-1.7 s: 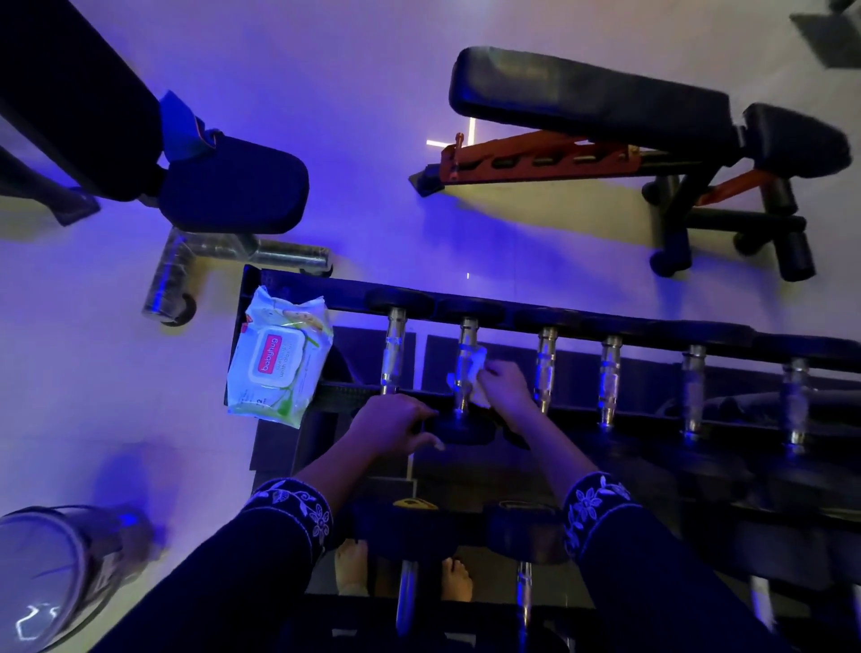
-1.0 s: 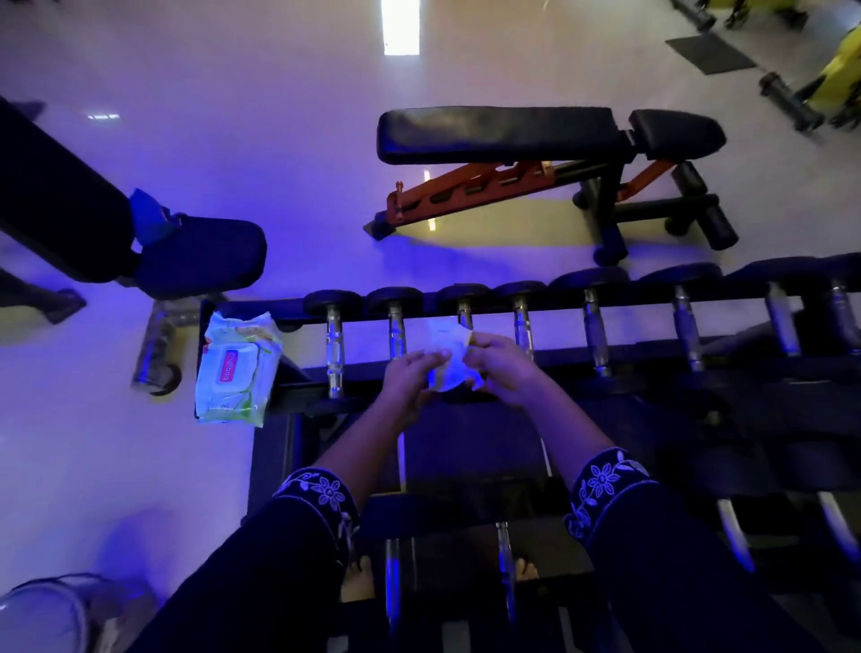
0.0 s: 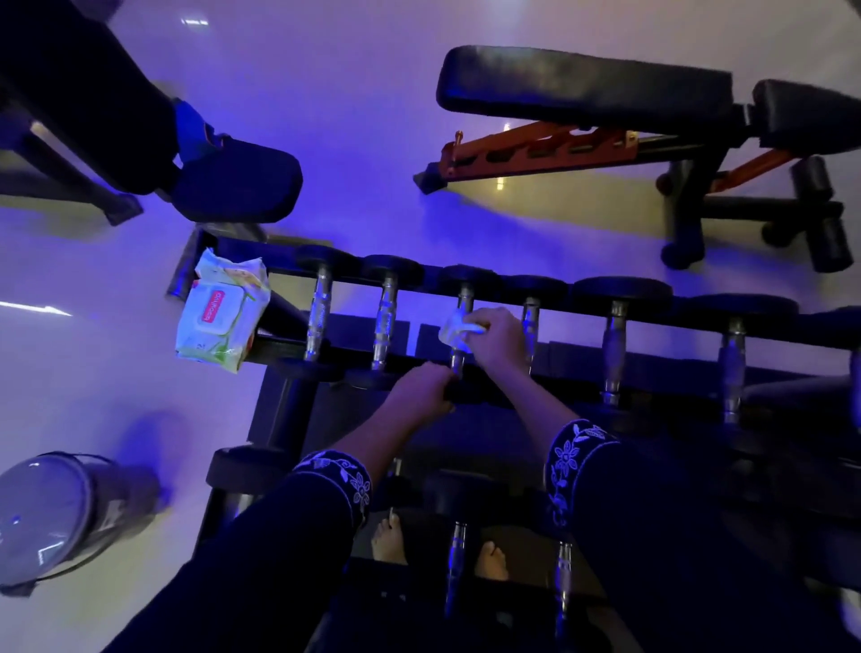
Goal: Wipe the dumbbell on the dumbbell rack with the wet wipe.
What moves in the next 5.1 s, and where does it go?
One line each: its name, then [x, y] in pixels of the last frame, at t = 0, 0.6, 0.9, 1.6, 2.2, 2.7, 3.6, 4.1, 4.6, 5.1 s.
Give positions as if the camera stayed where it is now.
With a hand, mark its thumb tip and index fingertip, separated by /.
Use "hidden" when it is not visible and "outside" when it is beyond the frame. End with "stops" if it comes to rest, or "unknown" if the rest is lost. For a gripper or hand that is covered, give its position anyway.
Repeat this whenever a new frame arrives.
white wet wipe: [460, 333] [452, 333] [458, 312] [454, 336] [462, 341] [469, 314] [450, 337] [449, 332] stops
left hand: [450, 409]/[454, 388] [440, 408]/[441, 377] [442, 407]/[440, 372] [443, 405]/[439, 375] [444, 405]/[441, 373] [445, 404]/[441, 372] [443, 404]/[435, 380] stops
right hand: [468, 338]/[463, 324] [461, 341]/[462, 342] [473, 318]/[466, 308] [466, 346]/[463, 341] [476, 353]/[463, 334] [483, 328]/[478, 315] [455, 350]/[453, 344] [456, 342]/[453, 336] [463, 332]/[459, 324] [457, 334]/[454, 327]

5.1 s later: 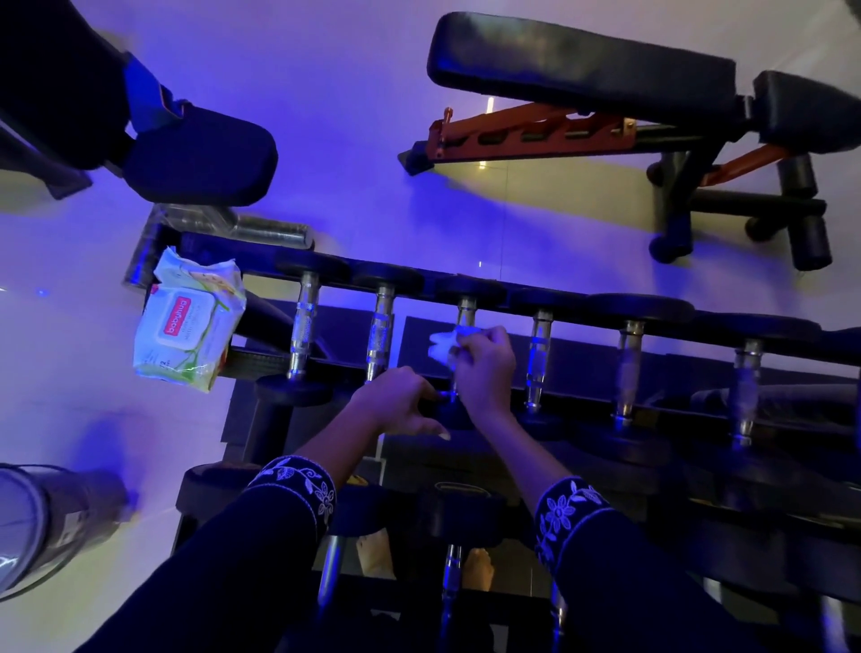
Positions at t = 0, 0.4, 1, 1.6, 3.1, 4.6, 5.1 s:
white wet wipe: [451, 346] [456, 349] [460, 352] [455, 359] [471, 355] [521, 369] [534, 356]
left hand: [446, 432]/[434, 398] [453, 434]/[434, 405] [451, 434]/[440, 397] [453, 436]/[429, 415] [455, 438]/[448, 395] [498, 426]/[476, 402] [530, 444]/[534, 415]
right hand: [461, 353]/[457, 345] [460, 365]/[456, 360] [477, 366]/[469, 345] [476, 367]/[466, 349] [475, 359]/[463, 347] [520, 362]/[528, 349] [545, 371]/[540, 344]

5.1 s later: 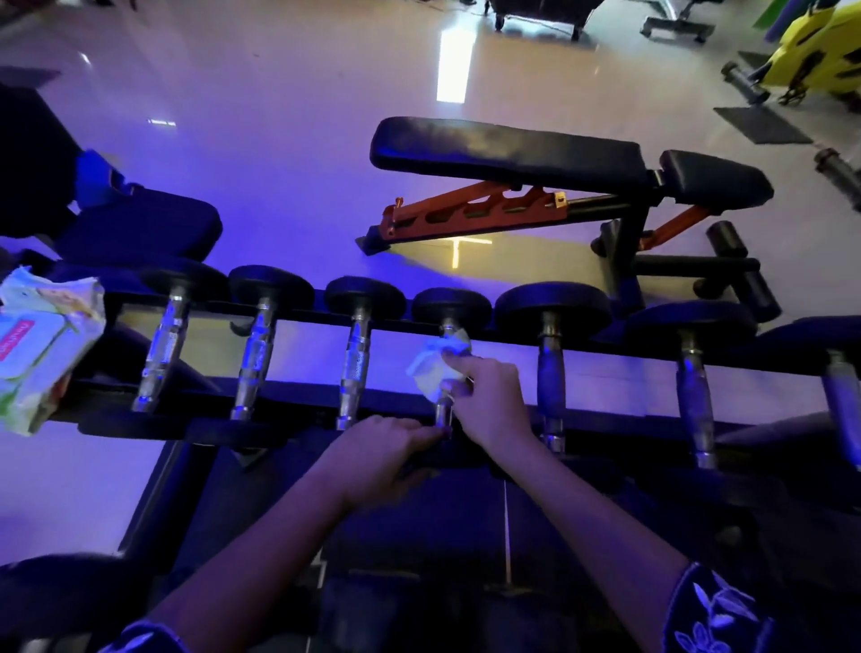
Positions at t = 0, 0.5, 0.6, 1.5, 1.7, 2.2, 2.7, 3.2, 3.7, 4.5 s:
white wet wipe: [439, 366] [440, 362] [438, 404] [450, 381] [452, 372] [450, 385] [434, 399] [458, 375] [458, 368] [430, 380]
left hand: [434, 474]/[445, 440] [430, 481]/[441, 433] [429, 479]/[442, 438] [434, 480]/[447, 435] [434, 480]/[446, 437] [436, 479]/[445, 435] [436, 477]/[442, 436] [389, 484]/[429, 427] [420, 455]/[451, 432] [405, 473]/[419, 431]
right hand: [452, 382]/[445, 352] [456, 371]/[448, 355] [451, 417]/[440, 405] [470, 380]/[461, 374] [468, 373]/[447, 365] [461, 401]/[445, 398] [454, 417]/[443, 414] [453, 381]/[458, 386] [452, 363]/[455, 369] [446, 381]/[446, 383]

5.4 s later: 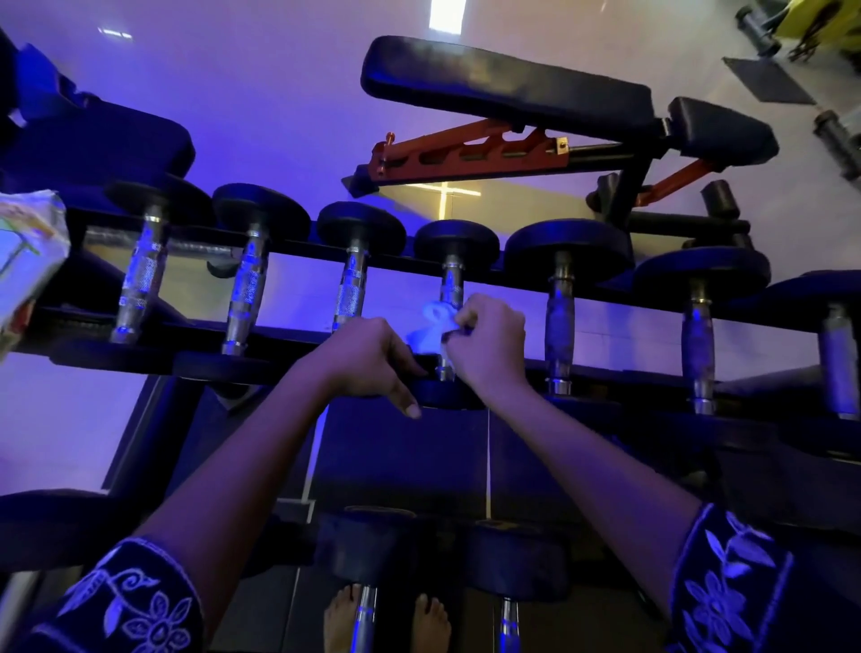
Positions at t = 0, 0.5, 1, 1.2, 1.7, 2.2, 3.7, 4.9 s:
white wet wipe: [435, 330] [447, 281] [450, 327] [453, 302] [436, 313] [455, 335] [567, 306] [574, 292]
left hand: [419, 416]/[424, 377] [433, 414]/[436, 370] [436, 416]/[437, 370] [437, 414]/[437, 366] [437, 417]/[437, 372] [437, 417]/[436, 372] [558, 446]/[546, 389] [565, 442]/[549, 390]
right hand: [467, 336]/[459, 330] [469, 286]/[469, 278] [462, 304]/[451, 301] [464, 296]/[452, 283] [466, 314]/[453, 301] [468, 333]/[467, 315] [594, 315]/[574, 313] [575, 283]/[575, 276]

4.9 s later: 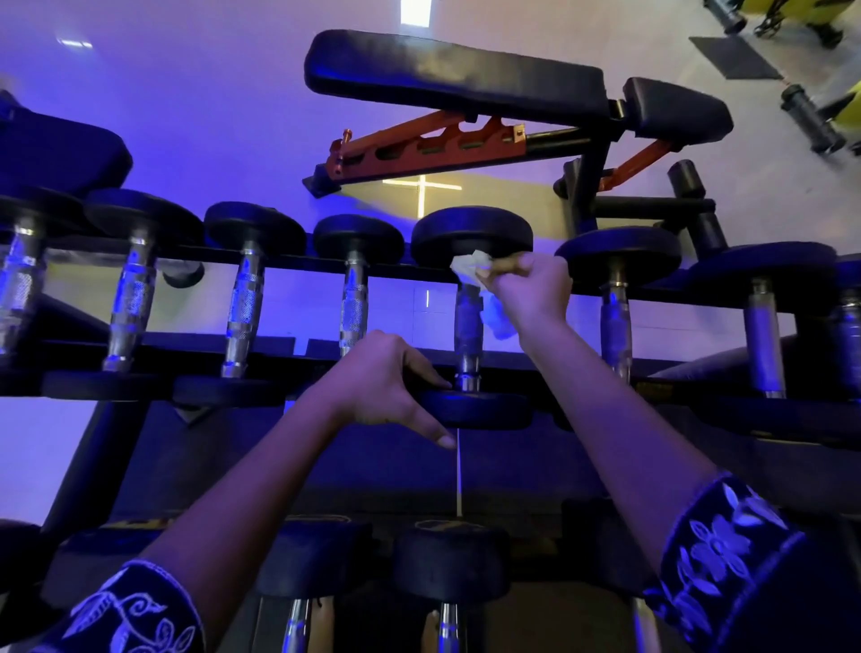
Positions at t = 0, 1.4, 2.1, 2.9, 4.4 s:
white wet wipe: [482, 283] [473, 351] [483, 312] [461, 308] [502, 331]
left hand: [456, 442]/[451, 386] [453, 442]/[450, 384] [456, 441]/[452, 384] [460, 442]/[452, 383] [507, 383]/[512, 388]
right hand: [483, 273]/[482, 266] [496, 381]/[464, 366] [484, 334]/[485, 301] [458, 321]/[456, 307] [510, 355]/[511, 342]

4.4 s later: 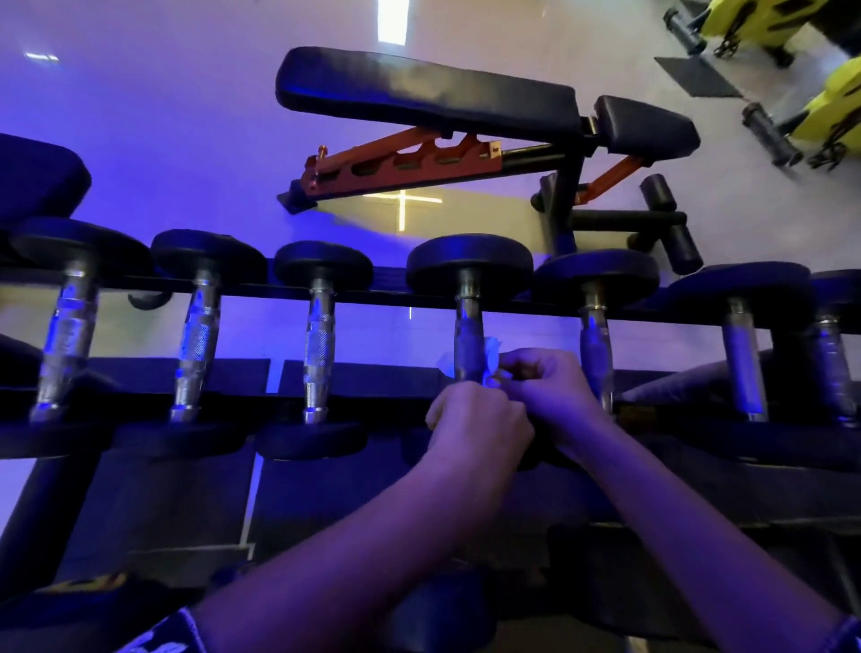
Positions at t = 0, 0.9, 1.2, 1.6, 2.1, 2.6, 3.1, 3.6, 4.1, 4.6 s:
white wet wipe: [479, 361] [461, 387] [468, 315] [483, 311] [473, 358] [498, 381] [466, 359] [486, 318] [493, 328] [494, 379]
left hand: [485, 419]/[491, 422] [444, 485]/[466, 426] [441, 483]/[463, 428] [443, 483]/[462, 427] [436, 484]/[459, 429] [441, 481]/[462, 424] [440, 482]/[461, 427] [437, 485]/[457, 433] [434, 482]/[454, 432] [441, 489]/[459, 442]
right hand: [488, 386]/[488, 373] [472, 391]/[468, 369] [472, 328]/[470, 311] [468, 323]/[483, 316] [482, 347]/[457, 346] [483, 378]/[488, 388] [461, 362]/[479, 361] [476, 324]/[480, 326] [484, 346]/[476, 339] [480, 388]/[489, 382]

